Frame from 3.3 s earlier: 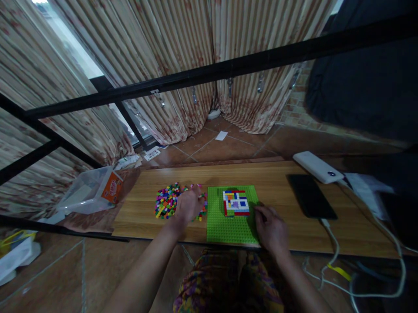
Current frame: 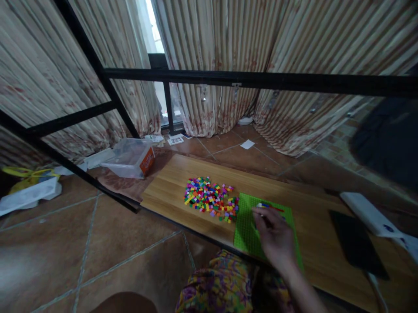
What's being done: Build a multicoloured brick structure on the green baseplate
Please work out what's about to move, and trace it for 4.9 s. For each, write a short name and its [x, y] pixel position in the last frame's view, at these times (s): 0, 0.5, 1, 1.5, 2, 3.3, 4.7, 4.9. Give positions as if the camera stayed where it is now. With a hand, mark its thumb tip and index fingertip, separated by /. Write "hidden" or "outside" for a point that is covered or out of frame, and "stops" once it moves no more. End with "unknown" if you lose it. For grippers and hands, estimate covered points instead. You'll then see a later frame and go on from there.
small white brick: hidden hidden [219, 185] [226, 218] [222, 214] [278, 239] [277, 224] [278, 224]
right hand: [261, 213]/[255, 210] [214, 182]/[206, 183] [218, 186]/[214, 188] [229, 221]/[224, 218] [230, 215]/[223, 212] [279, 243]/[273, 233] [280, 224]/[279, 222] [282, 225]/[279, 223]

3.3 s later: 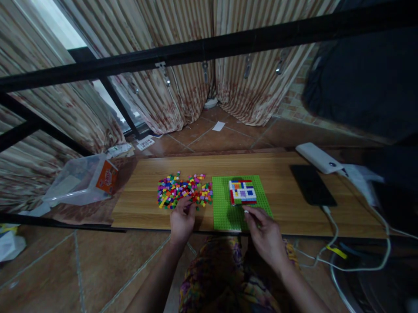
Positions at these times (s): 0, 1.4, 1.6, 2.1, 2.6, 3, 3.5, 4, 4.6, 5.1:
small white brick: [246, 211] [245, 197] [246, 197] [248, 197] [252, 199] stops
left hand: [194, 205]/[191, 199] [193, 206]/[193, 202] [193, 206]/[193, 201] [191, 208]/[192, 204] [164, 208]/[168, 203] [168, 205]/[171, 199] [169, 201]/[170, 194] [167, 199]/[168, 191] [170, 201]/[172, 195] [169, 198]/[171, 191]
right hand: [247, 215]/[242, 208] [247, 196]/[247, 195] [248, 197]/[247, 195] [251, 200]/[249, 196] [254, 202]/[253, 199] [254, 202]/[253, 200] [254, 202]/[252, 200] [254, 202]/[252, 200] [254, 202]/[252, 201] [257, 201]/[255, 198]

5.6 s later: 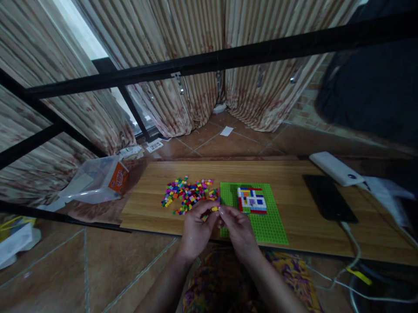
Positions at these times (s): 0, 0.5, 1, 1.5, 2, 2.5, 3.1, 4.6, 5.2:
small white brick: [219, 210] [219, 214] [230, 214] [251, 205] [251, 205] hidden hidden hidden hidden
small yellow brick: [214, 209] [214, 215] [213, 214] [197, 205] hidden hidden hidden hidden hidden
left hand: [218, 212]/[220, 206] [220, 217]/[221, 216] [219, 214]/[221, 216] [201, 206]/[203, 206] [204, 206]/[205, 204] [191, 209]/[192, 205] [176, 202]/[179, 195] [243, 208]/[245, 209] [247, 206]/[247, 210]
right hand: [219, 208]/[217, 212] [220, 216]/[216, 217] [234, 216]/[228, 213] [253, 206]/[250, 205] [253, 204]/[252, 204] [259, 209]/[259, 206] [265, 213]/[264, 212] [276, 215]/[271, 213] [274, 216]/[269, 214]

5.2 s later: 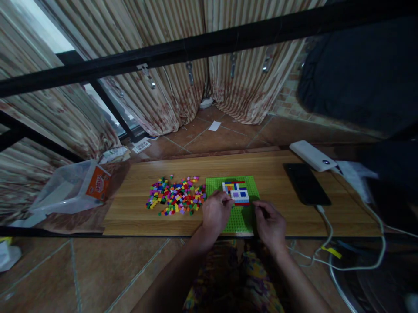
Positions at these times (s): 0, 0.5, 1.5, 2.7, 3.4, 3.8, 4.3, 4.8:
small pink and yellow brick piece: hidden hidden hidden [191, 204] [191, 208] [192, 215] hidden hidden
small purple brick: hidden hidden hidden hidden hidden [187, 215] [176, 203] hidden
left hand: [231, 200]/[232, 204] [229, 200]/[232, 204] [177, 208]/[177, 201] [187, 208]/[184, 202] [192, 213]/[188, 207] [195, 214]/[197, 218] [183, 197]/[185, 198] [182, 193]/[182, 187]
right hand: [257, 207]/[252, 205] [250, 203]/[253, 197] [235, 198]/[248, 189] [199, 209]/[200, 202] [195, 213]/[195, 206] [193, 220]/[195, 208] [208, 215]/[208, 209] [234, 198]/[232, 195]

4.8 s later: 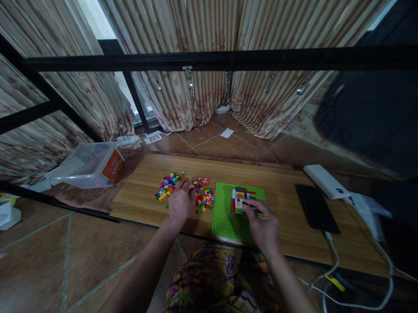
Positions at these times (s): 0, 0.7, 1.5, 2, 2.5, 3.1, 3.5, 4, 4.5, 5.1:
left hand: [193, 191]/[193, 185] [233, 210]/[238, 200] [236, 202]/[241, 200] [236, 202]/[239, 202] [236, 201]/[236, 205] [233, 204]/[238, 200] [197, 213]/[201, 210] [170, 200]/[170, 200] [171, 199]/[170, 197] [173, 195]/[176, 194]
right hand: [245, 205]/[243, 202] [245, 200]/[243, 195] [259, 209]/[255, 204] [262, 211]/[257, 207] [262, 211]/[257, 207] [260, 212]/[258, 207] stops

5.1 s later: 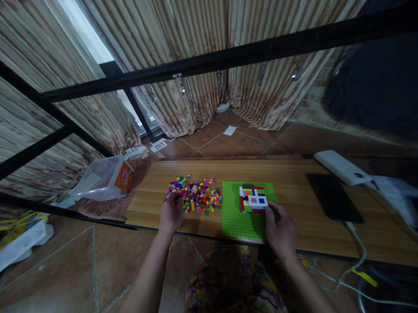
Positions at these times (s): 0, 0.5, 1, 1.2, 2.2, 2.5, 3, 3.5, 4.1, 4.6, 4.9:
left hand: [181, 199]/[183, 198] [195, 200]/[199, 197] [196, 198]/[195, 191] [209, 200]/[213, 200] [244, 202]/[248, 201] [244, 203]/[250, 202] [246, 211]/[248, 200] [220, 209]/[223, 195] [186, 189]/[187, 191] [190, 187]/[192, 188] [189, 186]/[192, 187]

